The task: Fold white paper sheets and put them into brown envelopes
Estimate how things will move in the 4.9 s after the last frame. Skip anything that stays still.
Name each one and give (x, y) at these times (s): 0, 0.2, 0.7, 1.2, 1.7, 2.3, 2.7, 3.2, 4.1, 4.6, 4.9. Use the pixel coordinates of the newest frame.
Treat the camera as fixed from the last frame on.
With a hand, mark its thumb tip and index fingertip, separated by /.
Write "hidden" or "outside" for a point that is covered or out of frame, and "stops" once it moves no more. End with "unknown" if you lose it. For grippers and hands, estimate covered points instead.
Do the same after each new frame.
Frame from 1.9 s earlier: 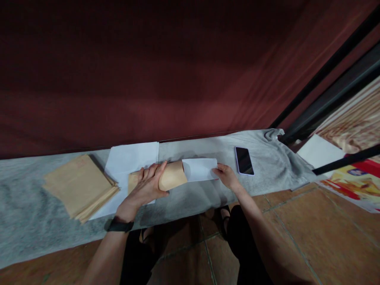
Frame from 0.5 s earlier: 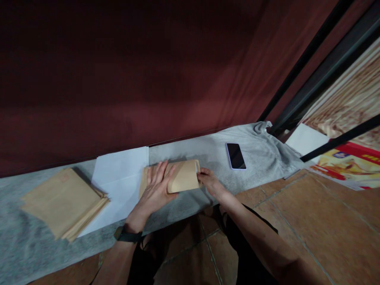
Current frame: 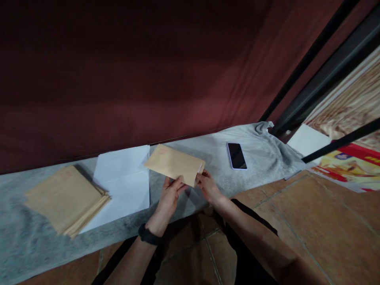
right hand: (195, 174)/(195, 172) (193, 177)/(193, 174) (191, 178)/(193, 180) (195, 178)/(197, 176) (192, 184)/(186, 176) (191, 183)/(186, 178) (191, 184)/(186, 179) (191, 185)/(185, 179) (192, 182)/(187, 180) (181, 198)/(181, 182) (184, 197)/(187, 179)

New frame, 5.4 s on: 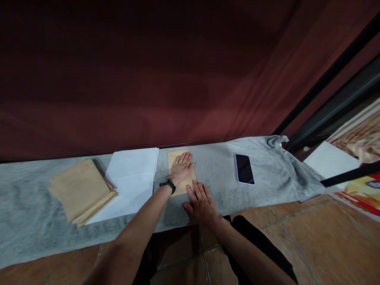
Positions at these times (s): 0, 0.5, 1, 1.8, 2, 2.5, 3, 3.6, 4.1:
brown envelope: (182, 172) (181, 170) (181, 171) (184, 174) (182, 174) (182, 176) (181, 170) (182, 176) (190, 166)
left hand: (193, 165)/(192, 156) (185, 195)/(186, 183) (177, 188)/(169, 176) (181, 191)/(176, 178) (175, 191)/(171, 179) (192, 167)/(193, 158) (194, 185)/(196, 173) (201, 213)/(199, 195) (204, 209)/(202, 191)
right hand: (185, 205)/(188, 187) (186, 201)/(191, 185) (184, 198)/(192, 183) (184, 194)/(179, 205) (189, 197)/(186, 189) (186, 204)/(189, 187) (203, 187)/(198, 183) (198, 183)/(197, 183) (206, 176)/(203, 171)

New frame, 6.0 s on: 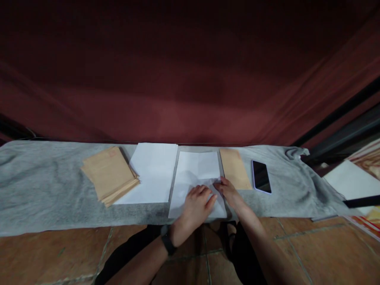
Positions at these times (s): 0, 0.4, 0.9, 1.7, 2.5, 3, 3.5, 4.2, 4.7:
white paper sheet: (198, 181) (197, 181) (197, 181) (197, 183) (198, 182) (198, 181) (197, 182) (198, 179) (200, 173)
left hand: (214, 197)/(211, 194) (203, 193)/(202, 180) (193, 192)/(190, 178) (200, 173)/(201, 164) (194, 167)/(190, 158) (191, 184)/(188, 171) (194, 217)/(198, 195) (188, 197)/(188, 199) (182, 183)/(181, 185)

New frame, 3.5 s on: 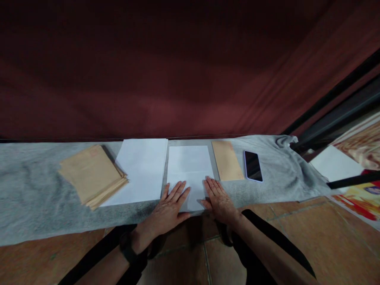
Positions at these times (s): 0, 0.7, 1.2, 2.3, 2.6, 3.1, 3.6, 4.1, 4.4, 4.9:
white paper sheet: (189, 177) (190, 174) (192, 167) (190, 172) stops
left hand: (188, 211)/(191, 190) (179, 193)/(181, 195) (173, 179)/(173, 181) (169, 179)/(168, 170) (170, 179)/(171, 171) (193, 183)/(194, 167) (186, 180)/(178, 167) (180, 180)/(171, 169) (192, 174)/(192, 162) (187, 170)/(185, 159)
right hand: (203, 201)/(204, 182) (218, 193)/(210, 188) (212, 177)/(209, 173) (211, 175)/(212, 164) (210, 174)/(208, 166) (187, 177)/(188, 166) (190, 183)/(196, 169) (199, 184)/(207, 169) (194, 170)/(195, 161) (191, 168)/(195, 159)

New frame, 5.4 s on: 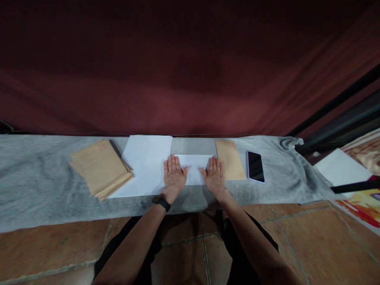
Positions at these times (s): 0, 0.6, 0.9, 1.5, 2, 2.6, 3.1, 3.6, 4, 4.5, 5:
left hand: (186, 168)/(175, 158) (193, 191)/(191, 174) (192, 189)/(181, 172) (200, 192)/(198, 175) (198, 180)/(197, 168) (192, 165)/(189, 156) (187, 170)/(180, 159) (190, 178)/(186, 164) (189, 181)/(186, 167) (188, 178)/(182, 165) (201, 189)/(202, 175)
right hand: (202, 170)/(211, 159) (195, 192)/(200, 175) (203, 192)/(210, 174) (196, 186)/(197, 172) (197, 176)/(198, 166) (198, 165)/(205, 156) (200, 169)/(211, 160) (202, 177)/(208, 166) (196, 182)/(202, 168) (202, 181)/(210, 168) (193, 169)/(191, 163)

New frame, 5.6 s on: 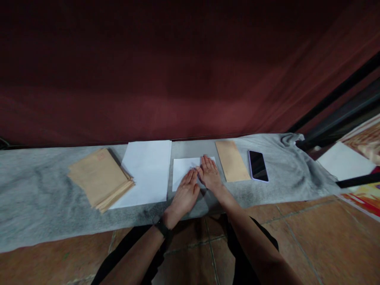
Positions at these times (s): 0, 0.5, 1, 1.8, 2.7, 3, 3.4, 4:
white paper sheet: (195, 173) (195, 173) (195, 172) (195, 173) (194, 172) (196, 173) (194, 156) (205, 176)
left hand: (197, 186)/(199, 174) (191, 178)/(183, 167) (194, 180)/(181, 168) (194, 188)/(178, 176) (200, 189)/(198, 175) (195, 184)/(199, 173) (186, 166)/(188, 169) (190, 186)/(201, 179)
right hand: (198, 168)/(202, 158) (200, 172)/(210, 160) (202, 182)/(212, 168) (206, 189)/(215, 174) (211, 178)/(214, 182) (213, 177)/(209, 179) (218, 170)/(218, 160) (214, 176)/(211, 171)

